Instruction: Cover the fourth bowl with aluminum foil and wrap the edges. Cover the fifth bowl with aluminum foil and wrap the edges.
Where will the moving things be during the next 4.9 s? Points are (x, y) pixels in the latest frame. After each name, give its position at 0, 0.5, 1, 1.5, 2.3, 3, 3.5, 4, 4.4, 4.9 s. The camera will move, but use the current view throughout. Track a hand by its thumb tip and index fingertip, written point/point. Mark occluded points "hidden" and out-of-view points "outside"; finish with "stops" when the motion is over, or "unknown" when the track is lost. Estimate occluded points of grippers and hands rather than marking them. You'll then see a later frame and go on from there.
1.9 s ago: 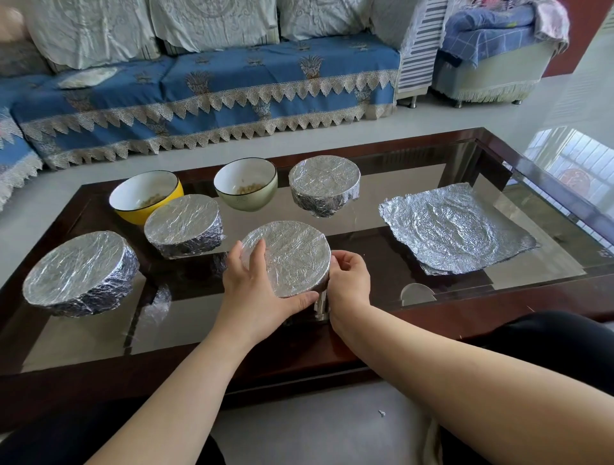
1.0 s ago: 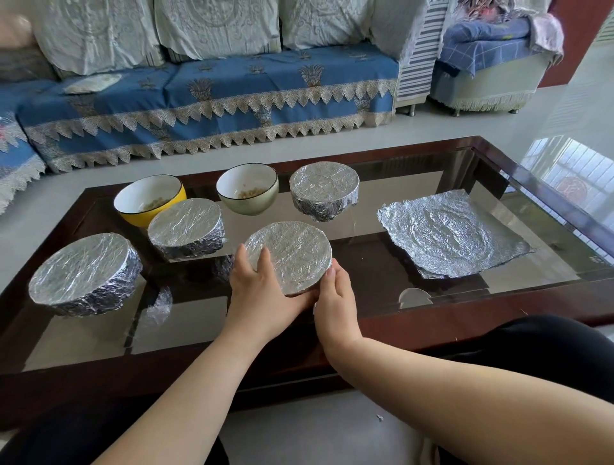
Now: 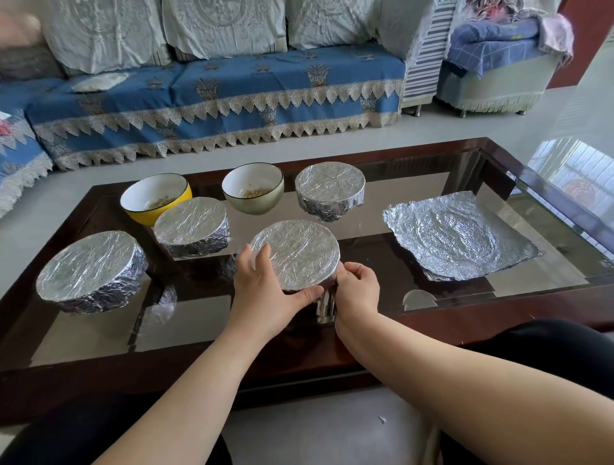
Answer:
foil-covered bowl: (296, 259) (295, 258) (288, 257) (277, 245) (282, 241) (271, 229) (266, 224) (265, 215) stops
pale green bowl with food: (253, 188) (253, 188) (253, 188) (253, 188) (255, 184) (217, 153) (226, 178) (315, 274) (328, 295) (323, 292)
aluminum foil sheet: (456, 236) (456, 236) (456, 236) (456, 236) (456, 236) (456, 236) (456, 236) (456, 236) (462, 231) (445, 223)
left hand: (320, 289)/(263, 241) (291, 256)/(249, 236) (236, 239)/(256, 252) (211, 189)/(217, 196) (251, 199)/(262, 214) (199, 175)/(211, 184) (191, 204)/(203, 221) (263, 274)/(266, 297) (279, 280)/(275, 296) (285, 265)/(278, 288)
right hand: (335, 262)/(340, 266) (343, 253)/(335, 261) (323, 257)/(318, 267) (312, 242)/(309, 254) (317, 241)/(312, 251) (302, 228)/(301, 237) (302, 212)/(304, 237) (368, 226)/(363, 247) (408, 266)/(420, 247) (421, 238)/(430, 257)

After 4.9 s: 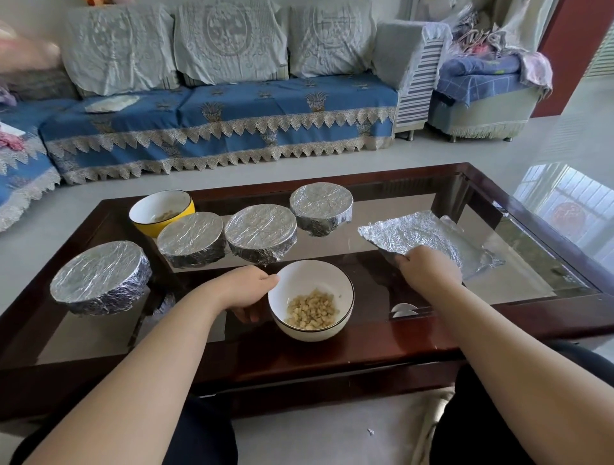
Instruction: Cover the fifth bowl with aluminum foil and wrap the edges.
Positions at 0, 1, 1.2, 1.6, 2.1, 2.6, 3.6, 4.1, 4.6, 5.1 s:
aluminum foil sheet: (422, 240) (305, 286) (305, 287) (315, 290) (318, 295) (321, 297) (314, 299) stops
left hand: (277, 275)/(270, 296) (268, 267)/(250, 246) (265, 272)/(252, 242) (283, 251)/(266, 235) (334, 306)/(322, 259) (346, 331)/(327, 264) (340, 327)/(312, 257) (342, 327)/(312, 256) stops
right hand: (401, 253)/(410, 270) (321, 340)/(319, 314) (340, 300)/(335, 287) (349, 266)/(355, 280) (343, 288)/(349, 288) (342, 280)/(360, 236) (319, 289)/(315, 254) (318, 281)/(313, 253) (318, 273)/(310, 247) (320, 274)/(312, 254)

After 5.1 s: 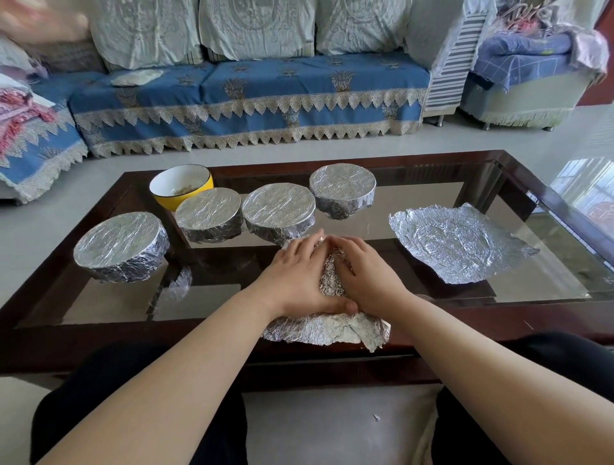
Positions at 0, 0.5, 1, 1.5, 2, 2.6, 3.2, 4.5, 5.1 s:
pale green bowl with food: hidden (327, 287) (332, 285) (331, 284) (315, 282) stops
aluminum foil sheet: (329, 283) (328, 285) (332, 281) (331, 280) (318, 277) (320, 276) (318, 281) (323, 282) (323, 283)
left hand: (357, 307)/(330, 232) (345, 325)/(323, 241) (347, 326)/(320, 239) (343, 327)/(316, 236) (316, 278)/(300, 234) (328, 294)/(312, 236) (334, 310)/(318, 242) (337, 306)/(326, 245) (334, 308)/(327, 246)
right hand: (336, 256)/(329, 235) (345, 257)/(334, 235) (337, 313)/(338, 241) (335, 320)/(350, 242) (316, 324)/(336, 243) (316, 323)/(332, 242) (335, 254)/(341, 241) (334, 246)/(337, 260) (336, 247)/(334, 263)

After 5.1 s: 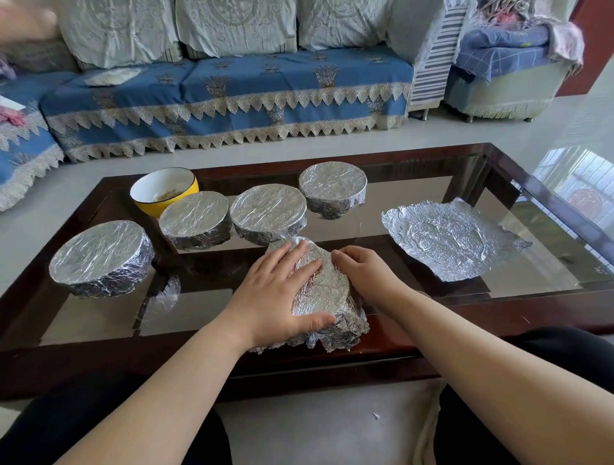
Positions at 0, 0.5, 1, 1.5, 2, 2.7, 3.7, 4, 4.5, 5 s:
left hand: (332, 315)/(322, 250) (332, 317)/(323, 251) (333, 315)/(323, 251) (336, 305)/(314, 247) (339, 305)/(311, 248) (336, 307)/(309, 251) (332, 307)/(310, 251) (335, 302)/(308, 250) (339, 303)/(310, 250) (330, 302)/(301, 251)
right hand: (330, 250)/(328, 266) (334, 257)/(328, 277) (334, 257)/(317, 273) (338, 246)/(321, 271) (334, 253)/(323, 270) (325, 270)/(321, 276) (323, 271)/(317, 245) (327, 257)/(320, 239) (331, 255)/(317, 254) (323, 252)/(319, 255)

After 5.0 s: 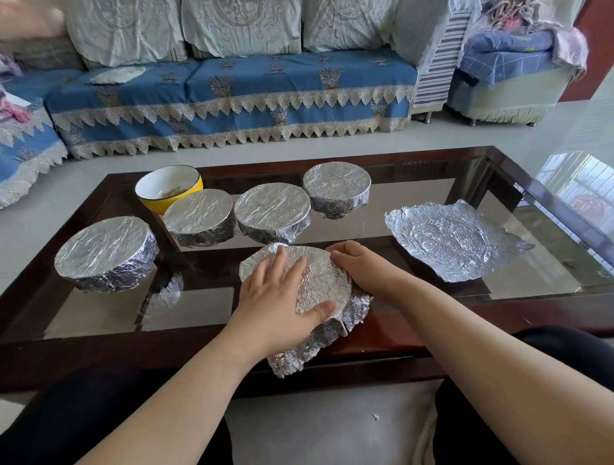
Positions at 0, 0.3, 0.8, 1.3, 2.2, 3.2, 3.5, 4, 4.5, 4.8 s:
left hand: (334, 300)/(305, 249) (338, 325)/(318, 246) (345, 311)/(318, 251) (347, 310)/(316, 250) (348, 311)/(318, 248) (347, 311)/(317, 250) (348, 311)/(318, 250) (346, 311)/(316, 250) (352, 305)/(314, 247) (351, 304)/(311, 247)
right hand: (327, 251)/(323, 254) (327, 249)/(329, 258) (336, 273)/(328, 246) (334, 263)/(331, 239) (346, 259)/(333, 236) (335, 256)/(317, 249) (331, 243)/(322, 253) (317, 245)/(320, 262) (332, 253)/(332, 266) (348, 263)/(338, 261)

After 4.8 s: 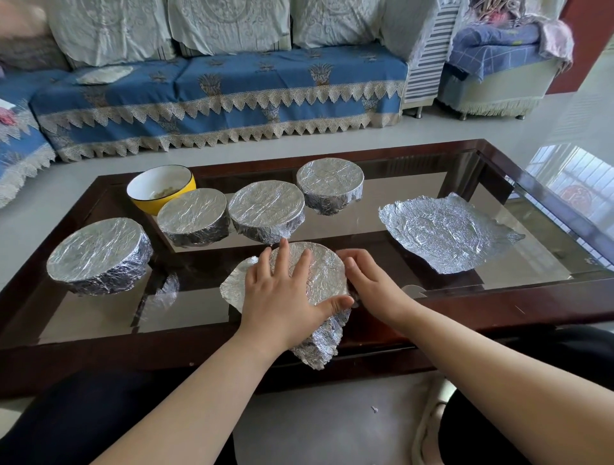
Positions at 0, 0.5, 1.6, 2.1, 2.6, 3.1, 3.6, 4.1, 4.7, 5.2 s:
left hand: (348, 298)/(307, 243) (348, 297)/(307, 243) (350, 298)/(308, 243) (349, 295)/(307, 243) (345, 287)/(297, 240) (326, 293)/(286, 241) (332, 306)/(308, 240) (333, 304)/(308, 242) (332, 302)/(307, 241) (337, 291)/(298, 239)
right hand: (344, 258)/(334, 256) (344, 266)/(342, 281) (342, 273)/(345, 270) (343, 264)/(355, 299) (331, 265)/(336, 274) (328, 249)/(329, 260) (337, 243)/(337, 256) (343, 253)/(342, 269) (339, 259)/(336, 263) (358, 244)/(344, 259)

